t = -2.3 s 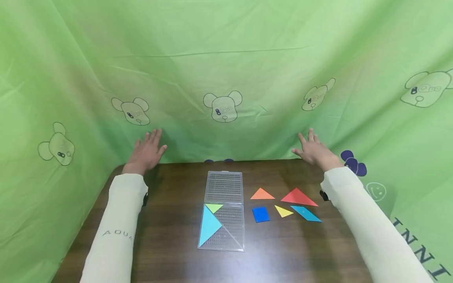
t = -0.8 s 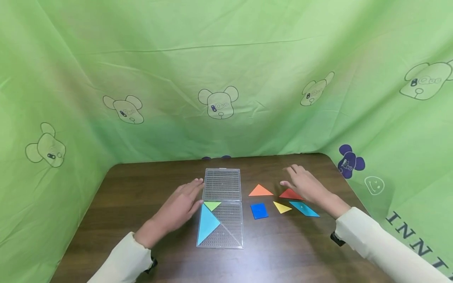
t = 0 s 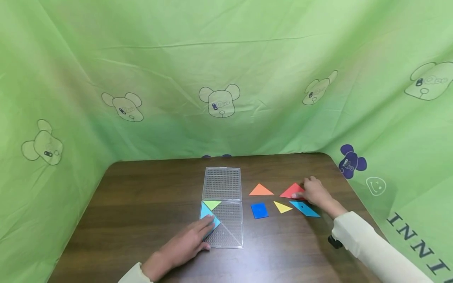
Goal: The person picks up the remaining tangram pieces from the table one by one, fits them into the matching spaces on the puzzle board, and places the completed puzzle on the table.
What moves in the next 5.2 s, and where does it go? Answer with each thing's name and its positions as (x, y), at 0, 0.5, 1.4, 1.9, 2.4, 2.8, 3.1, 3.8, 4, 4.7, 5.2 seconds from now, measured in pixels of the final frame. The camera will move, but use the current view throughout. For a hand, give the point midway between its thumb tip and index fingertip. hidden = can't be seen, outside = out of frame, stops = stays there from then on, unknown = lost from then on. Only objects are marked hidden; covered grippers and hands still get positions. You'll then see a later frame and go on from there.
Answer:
large red triangle piece: (295, 192) (297, 191) (301, 190) (302, 186) (292, 179) (286, 180) (282, 182) (270, 186) (267, 188) (255, 192) (245, 202)
right hand: (305, 193) (305, 193) (310, 187) (310, 182) (302, 177) (295, 176) (290, 178) (278, 182) (274, 183) (262, 186) (251, 197)

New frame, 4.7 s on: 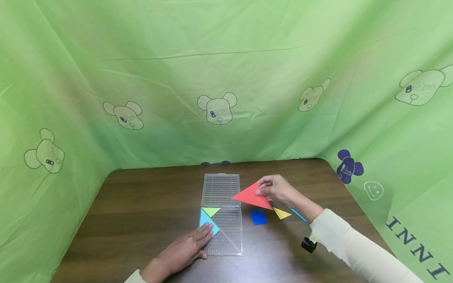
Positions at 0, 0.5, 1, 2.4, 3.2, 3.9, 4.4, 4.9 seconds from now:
large red triangle piece: (253, 197) (244, 206) (237, 220) (222, 244) stops
right hand: (260, 191) (250, 202) (242, 215) (228, 240) (226, 238) stops

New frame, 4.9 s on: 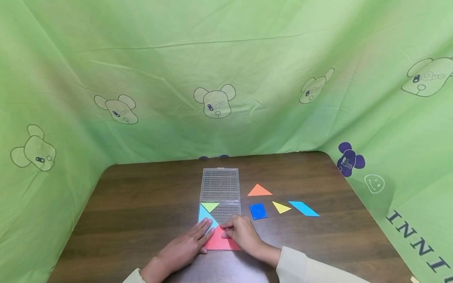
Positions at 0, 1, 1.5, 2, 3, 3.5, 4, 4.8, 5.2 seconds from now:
light blue parallelogram piece: (304, 208) (304, 208) (302, 208) (301, 207) (300, 201) (288, 193) (277, 191) (259, 194) (248, 199)
right hand: (224, 233) (252, 210) (284, 204) (301, 207) (302, 197) (292, 186) (284, 183) (265, 186) (253, 190)

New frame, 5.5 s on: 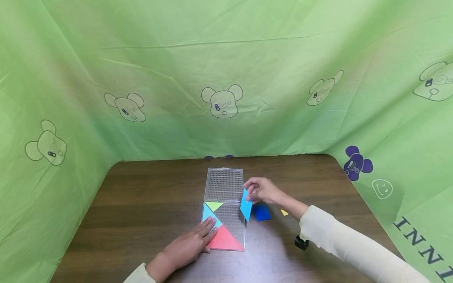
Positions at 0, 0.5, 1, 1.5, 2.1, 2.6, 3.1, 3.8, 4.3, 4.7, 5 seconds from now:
light blue parallelogram piece: (246, 204) (240, 216) (238, 227) stops
right hand: (250, 195) (242, 206) (239, 217) (238, 218) (238, 220) (237, 220) (238, 222) (238, 222) (240, 218) (257, 203) (268, 195)

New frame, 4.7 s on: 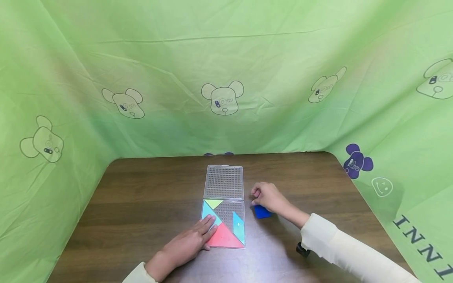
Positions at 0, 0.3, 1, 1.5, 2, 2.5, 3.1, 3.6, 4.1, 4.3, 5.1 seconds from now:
dark blue square piece: (262, 211) (262, 211) (262, 210) (262, 210) (265, 209) (261, 201) (251, 195) (238, 198) (227, 208) (225, 210) (224, 210)
right hand: (257, 201) (268, 193) (263, 210) (263, 213) (266, 204) (267, 198) (257, 192) (242, 196) (232, 205) stops

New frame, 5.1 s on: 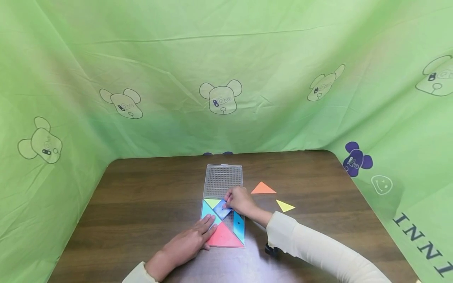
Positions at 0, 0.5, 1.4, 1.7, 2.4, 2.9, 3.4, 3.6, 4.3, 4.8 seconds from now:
small yellow triangle piece: (285, 206) (285, 206) (285, 206) (285, 206) (285, 206) (283, 204) (283, 202) (286, 205) (270, 199) (256, 195)
right hand: (229, 206) (229, 206) (229, 205) (229, 204) (278, 201) (286, 206) (289, 207) (291, 206) (275, 199) (261, 196)

